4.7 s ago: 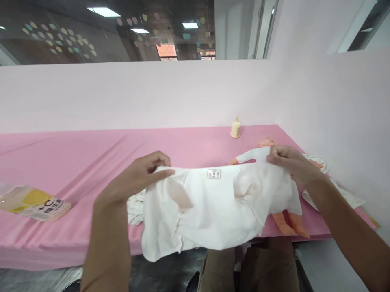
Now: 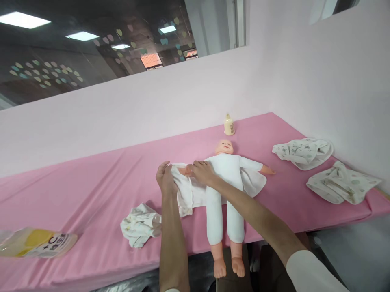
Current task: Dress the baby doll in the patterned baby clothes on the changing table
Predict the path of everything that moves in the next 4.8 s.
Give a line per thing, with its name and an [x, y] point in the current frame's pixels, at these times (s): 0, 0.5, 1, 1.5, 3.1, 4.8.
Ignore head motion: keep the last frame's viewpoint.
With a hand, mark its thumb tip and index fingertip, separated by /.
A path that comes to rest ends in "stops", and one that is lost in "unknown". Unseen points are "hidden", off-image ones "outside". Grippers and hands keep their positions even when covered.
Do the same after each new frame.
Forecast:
patterned baby shirt: [198, 190] [200, 186] [201, 174] [205, 175] [255, 179] [246, 181]
left hand: [172, 165]/[169, 163] [201, 167]/[202, 160] [201, 198]/[210, 189] [207, 190]/[208, 179] [241, 161]/[243, 155] [248, 168]/[252, 157]
right hand: [190, 173]/[189, 170] [198, 166]/[197, 162] [206, 162]/[204, 159] [227, 167]/[225, 170] [278, 164]/[282, 168] [248, 171]/[245, 169]

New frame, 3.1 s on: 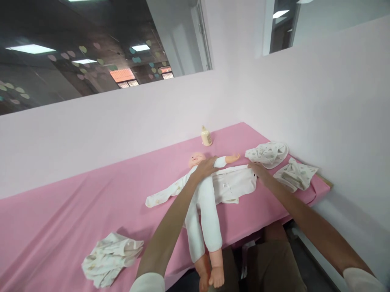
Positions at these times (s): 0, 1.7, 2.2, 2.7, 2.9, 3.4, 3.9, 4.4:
baby doll: [204, 197] [205, 197] [204, 197] [196, 198] [195, 197] [201, 197] [207, 198] [204, 200]
patterned baby shirt: [229, 183] [222, 187] [225, 184] [226, 183] [226, 183] [226, 182] [221, 177] [215, 179]
left hand: [217, 169]/[218, 163] [223, 175]/[226, 164] [232, 164]/[229, 163] [230, 170]/[226, 169] [231, 170]/[227, 171] [227, 176]/[229, 169] [225, 172]/[225, 170] [185, 197]/[184, 195]
right hand: [248, 167]/[251, 171] [225, 178]/[223, 176] [228, 158]/[230, 162] unknown

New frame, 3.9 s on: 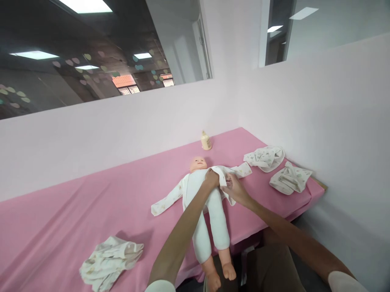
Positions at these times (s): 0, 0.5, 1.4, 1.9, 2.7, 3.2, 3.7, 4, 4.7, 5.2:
patterned baby shirt: [221, 179] [215, 182] [212, 185] [211, 186] [204, 189] [206, 189] [202, 189] stops
left hand: [225, 175]/[224, 173] [186, 200]/[184, 198] [186, 201]/[186, 208] [187, 187]/[187, 188] [200, 179]/[195, 176] [199, 173]/[197, 176] [196, 173]/[197, 177] [198, 172]/[200, 176] stops
right hand: [223, 187]/[225, 174] [225, 194]/[229, 200] [219, 187]/[219, 188] [212, 178]/[215, 179] [203, 175]/[203, 175] [208, 167]/[207, 172] [204, 166]/[203, 170] [204, 169]/[202, 174] [201, 172]/[198, 176] [201, 175]/[197, 175]

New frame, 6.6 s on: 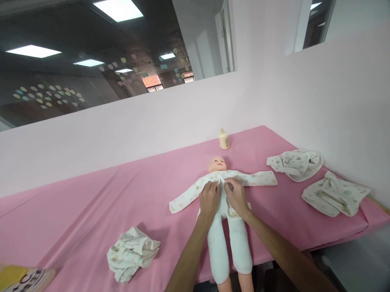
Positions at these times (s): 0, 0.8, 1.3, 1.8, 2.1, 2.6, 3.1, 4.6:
left hand: [217, 186]/[219, 184] [217, 186]/[222, 184] [216, 184]/[220, 186] [214, 201]/[214, 192] [209, 206]/[213, 199] [217, 202]/[218, 195] [220, 204]/[222, 199] [219, 205]/[222, 212]
right hand: [226, 183]/[222, 183] [222, 188]/[216, 185] [221, 188]/[216, 182] [227, 200]/[222, 189] [231, 208]/[225, 203] [232, 201]/[227, 200] [229, 202]/[224, 201] [226, 209]/[217, 207]

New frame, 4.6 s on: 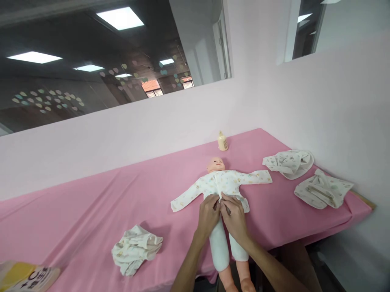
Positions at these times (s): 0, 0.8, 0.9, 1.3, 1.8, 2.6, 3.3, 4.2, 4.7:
left hand: [218, 201]/[220, 207] [218, 195]/[220, 205] [218, 195]/[219, 205] [218, 196]/[220, 206] [219, 199]/[219, 208] [219, 210]/[215, 200] [203, 215]/[204, 211] [208, 195]/[210, 195] [199, 199]/[202, 197]
right hand: [225, 204]/[216, 203] [224, 207]/[218, 196] [224, 207]/[217, 197] [223, 205]/[218, 200] [225, 203]/[220, 202] [228, 212]/[225, 206] [245, 215]/[237, 212] [233, 192]/[229, 195] [239, 182]/[239, 185]

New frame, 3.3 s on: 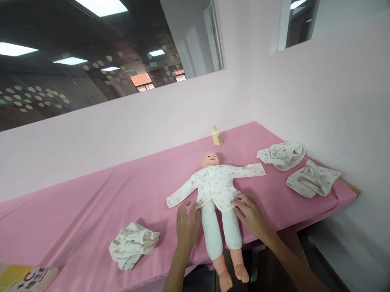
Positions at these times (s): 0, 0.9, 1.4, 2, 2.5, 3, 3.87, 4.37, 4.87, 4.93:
patterned baby shirt: [215, 183] [213, 181] [212, 179] [214, 178] [215, 176] [215, 175] [213, 179] stops
patterned baby pants: [133, 245] [133, 245] [133, 245] [133, 245] [133, 245] [133, 245] [127, 244] [196, 217] [213, 235] [212, 232]
left hand: [197, 210]/[198, 205] [202, 190]/[204, 190] [194, 194]/[197, 192] [196, 204]/[201, 199] [195, 193]/[196, 184] [191, 191]/[198, 182] [134, 244]/[132, 243] [194, 229]/[189, 217] [204, 230]/[187, 208] [209, 232]/[196, 210]
right hand: [238, 207]/[230, 204] [226, 185]/[223, 189] [233, 176]/[233, 178] [237, 190]/[238, 193] [236, 184]/[235, 183] [238, 172]/[235, 174] [233, 193]/[230, 187] [204, 235]/[210, 228] [212, 212]/[211, 211] [212, 210]/[211, 209]

